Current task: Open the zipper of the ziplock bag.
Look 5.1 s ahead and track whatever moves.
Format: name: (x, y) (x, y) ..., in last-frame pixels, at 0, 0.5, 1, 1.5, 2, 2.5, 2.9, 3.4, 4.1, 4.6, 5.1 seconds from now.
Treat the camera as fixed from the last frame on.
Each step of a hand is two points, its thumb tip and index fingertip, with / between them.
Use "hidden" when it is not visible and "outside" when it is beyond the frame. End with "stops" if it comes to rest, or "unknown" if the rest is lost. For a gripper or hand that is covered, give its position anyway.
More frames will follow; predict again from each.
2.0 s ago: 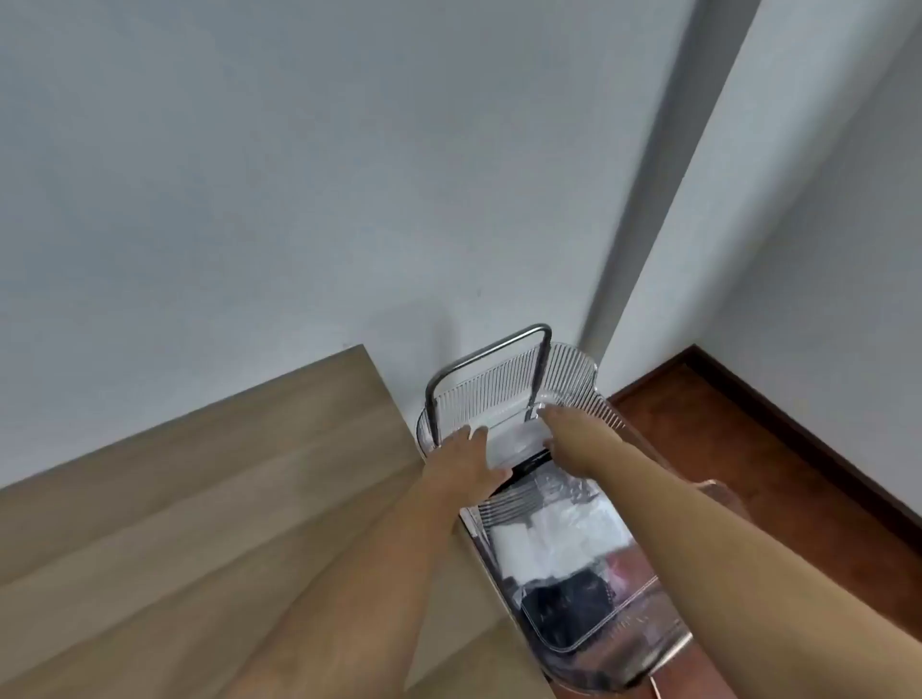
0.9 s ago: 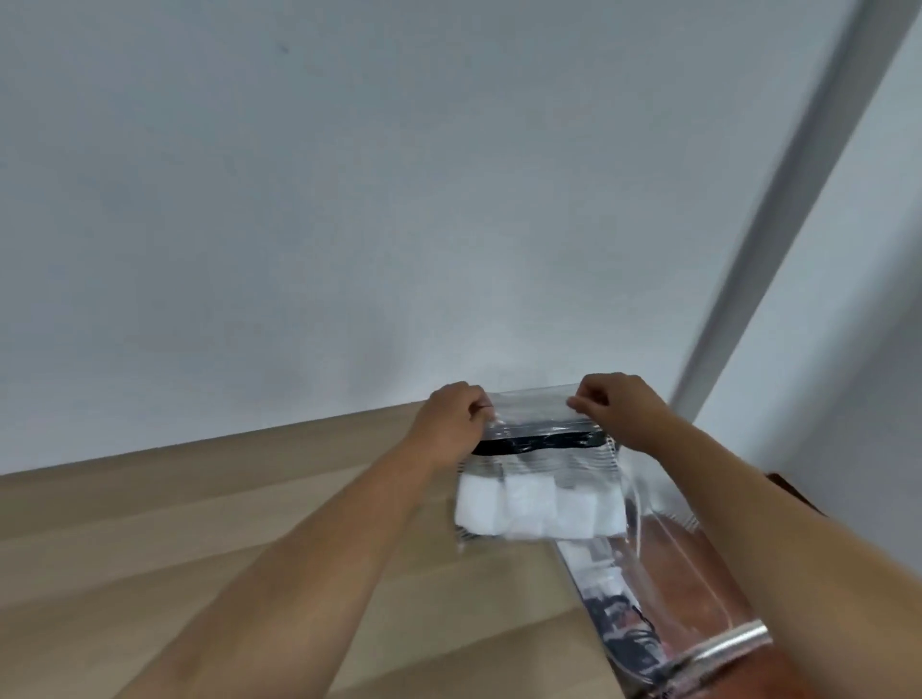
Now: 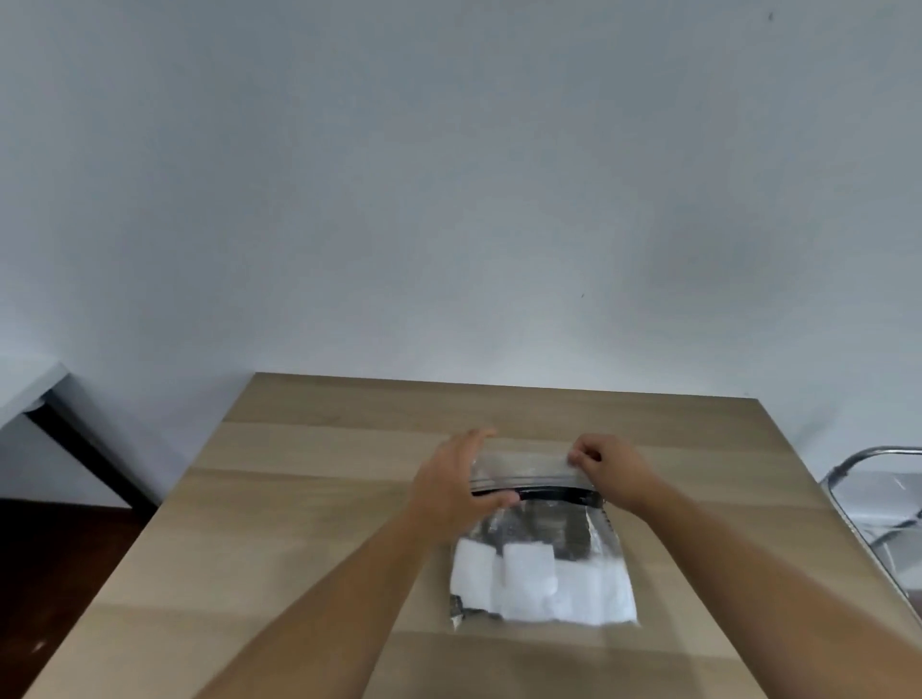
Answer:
clear ziplock bag with black stripes: (539, 540) (543, 568) (553, 574) (578, 567) (596, 557) (606, 545) (615, 539) (611, 544) (677, 516) (668, 511) (663, 516)
left hand: (518, 495)/(495, 439) (519, 477)/(518, 475) (557, 482)/(538, 480) (539, 459)/(553, 480) (563, 459)/(563, 464) (574, 444)/(583, 472) (572, 447)/(582, 464) (609, 443)/(611, 468) (591, 424)/(593, 443) (602, 417)/(605, 433) (578, 421)/(574, 434)
right hand: (570, 451)/(572, 468) (536, 501)/(547, 471) (564, 474)/(568, 479) (585, 478)/(585, 473) (591, 449)/(596, 474) (618, 457)/(610, 439) (622, 429)/(618, 448) (623, 465)/(611, 458) (631, 414)/(640, 442) (627, 440)/(622, 447) (634, 413)/(660, 443)

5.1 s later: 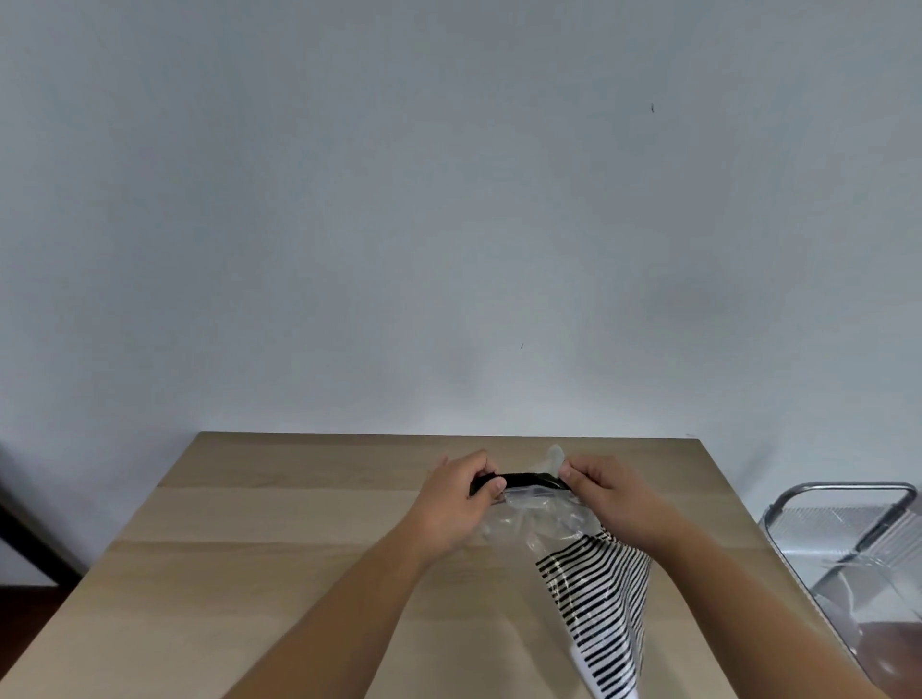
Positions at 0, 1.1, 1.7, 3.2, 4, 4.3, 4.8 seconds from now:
clear ziplock bag with black stripes: (583, 574) (552, 582) (560, 573) (551, 575) (573, 573) (559, 565) (539, 528)
left hand: (504, 477)/(497, 491) (517, 481)/(522, 495) (491, 466)/(495, 485) (519, 475)/(523, 492) (515, 463)/(521, 480) (510, 464)/(516, 479) (542, 503)/(531, 494)
right hand: (557, 466)/(578, 498) (557, 479)/(553, 492) (590, 472)/(578, 471) (565, 465)/(568, 492) (569, 472)/(564, 479) (577, 458)/(600, 501) (584, 437)/(574, 463)

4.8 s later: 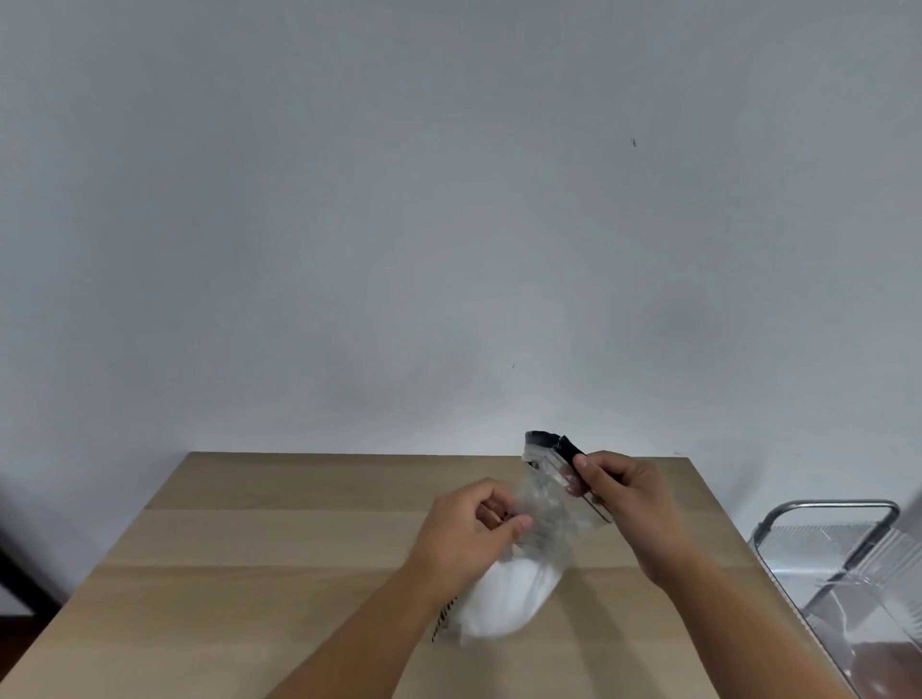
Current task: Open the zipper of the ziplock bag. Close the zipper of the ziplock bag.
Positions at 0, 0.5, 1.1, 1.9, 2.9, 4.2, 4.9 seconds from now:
clear ziplock bag with black stripes: (530, 548) (540, 539) (517, 551) (509, 536) (540, 527) (526, 530) (506, 543)
left hand: (533, 523)/(522, 514) (497, 504)/(497, 516) (468, 486)/(462, 461) (516, 514)/(506, 520) (558, 543)/(527, 513) (491, 508)/(482, 502) (439, 482)/(442, 495)
right hand: (573, 456)/(563, 482) (576, 431)/(579, 456) (566, 466)/(576, 497) (535, 445)/(532, 463) (547, 449)/(566, 481) (566, 468)/(578, 487) (575, 487)/(587, 507)

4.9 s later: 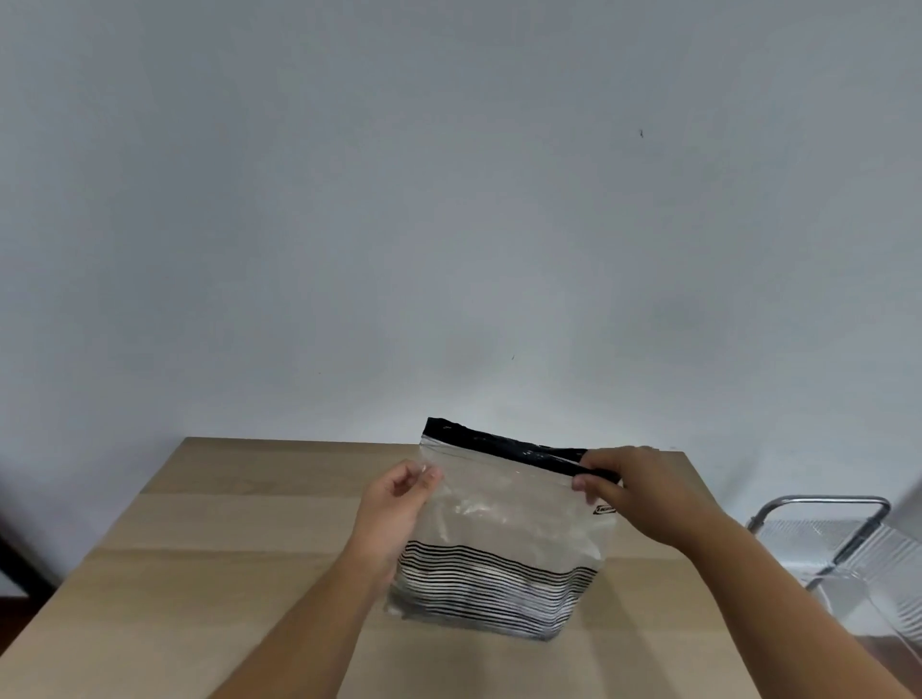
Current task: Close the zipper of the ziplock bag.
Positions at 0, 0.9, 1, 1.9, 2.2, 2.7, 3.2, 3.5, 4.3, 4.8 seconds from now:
clear ziplock bag with black stripes: (504, 530) (523, 538) (519, 535) (530, 556) (534, 557) (530, 559) (535, 564) (529, 564) (503, 547) (482, 547)
left hand: (438, 470)/(441, 482) (483, 510)/(464, 508) (483, 504)/(466, 499) (481, 466)/(493, 473) (479, 468)/(491, 472) (481, 470)/(485, 477) (489, 474)/(492, 472) (485, 471)/(486, 471) (449, 456)/(452, 458) (421, 457)/(425, 462)
right hand: (574, 477)/(586, 497) (493, 479)/(511, 483) (492, 474)/(517, 478) (494, 473)/(501, 478) (495, 480)/(496, 481) (498, 479)/(508, 489) (498, 495)/(522, 497) (496, 498)/(524, 495) (504, 498)/(542, 505) (510, 501)/(547, 504)

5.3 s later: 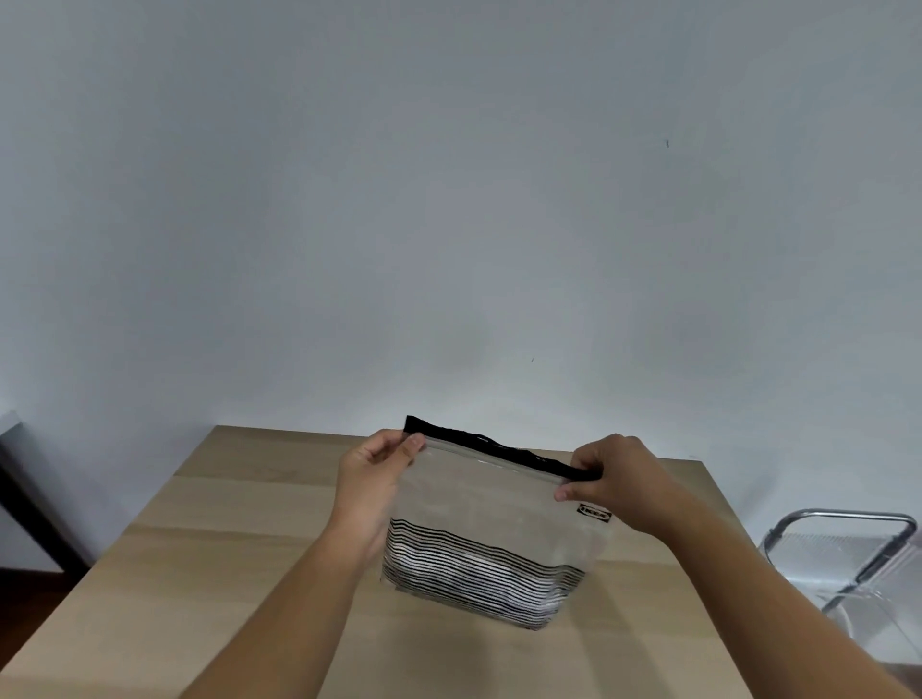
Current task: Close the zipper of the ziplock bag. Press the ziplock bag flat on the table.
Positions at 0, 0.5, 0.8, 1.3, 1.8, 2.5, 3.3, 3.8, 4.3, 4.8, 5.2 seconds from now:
clear ziplock bag with black stripes: (490, 527) (489, 515) (482, 517) (521, 535) (492, 519) (528, 528) (488, 536) (485, 534) (483, 605) (481, 619) (481, 616)
left hand: (422, 438)/(426, 440) (404, 434)/(405, 434) (413, 432)/(414, 430) (489, 439)/(490, 438) (425, 423)/(424, 420) (520, 451)/(523, 449) (400, 452)/(400, 445) (414, 516)/(414, 506) (417, 586)/(412, 588) (464, 556)/(451, 520) (461, 566)/(449, 528)
right hand: (550, 495)/(586, 498) (569, 487)/(599, 497) (569, 502)/(566, 472) (494, 472)/(506, 467) (588, 495)/(611, 501) (518, 469)/(523, 465) (602, 505)/(623, 513) (554, 556)/(554, 563) (552, 584)/(552, 595) (481, 559)/(491, 521) (477, 573)/(486, 532)

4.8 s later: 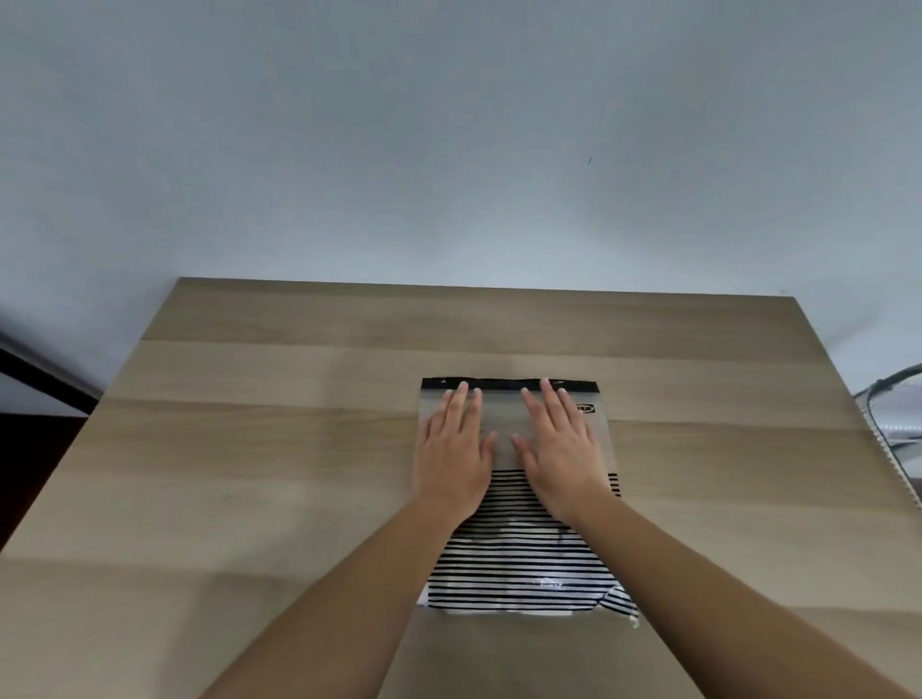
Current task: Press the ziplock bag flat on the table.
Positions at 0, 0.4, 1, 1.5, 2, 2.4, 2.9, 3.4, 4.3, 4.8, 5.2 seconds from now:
left hand: (493, 427)/(475, 385) (488, 436)/(473, 392) (480, 442)/(454, 396) (452, 444)/(430, 395) (503, 561)/(485, 513) (479, 564)/(464, 509) (461, 476)/(448, 432) (482, 466)/(471, 420) (461, 438)/(438, 392) (493, 435)/(479, 390) (476, 438)/(455, 389)
right hand: (514, 431)/(525, 386) (509, 445)/(519, 397) (519, 451)/(531, 401) (569, 446)/(588, 402) (512, 554)/(518, 498) (533, 563)/(550, 504) (559, 461)/(577, 411) (497, 466)/(512, 418) (555, 437)/(580, 386) (501, 433)/(509, 390) (547, 432)/(559, 389)

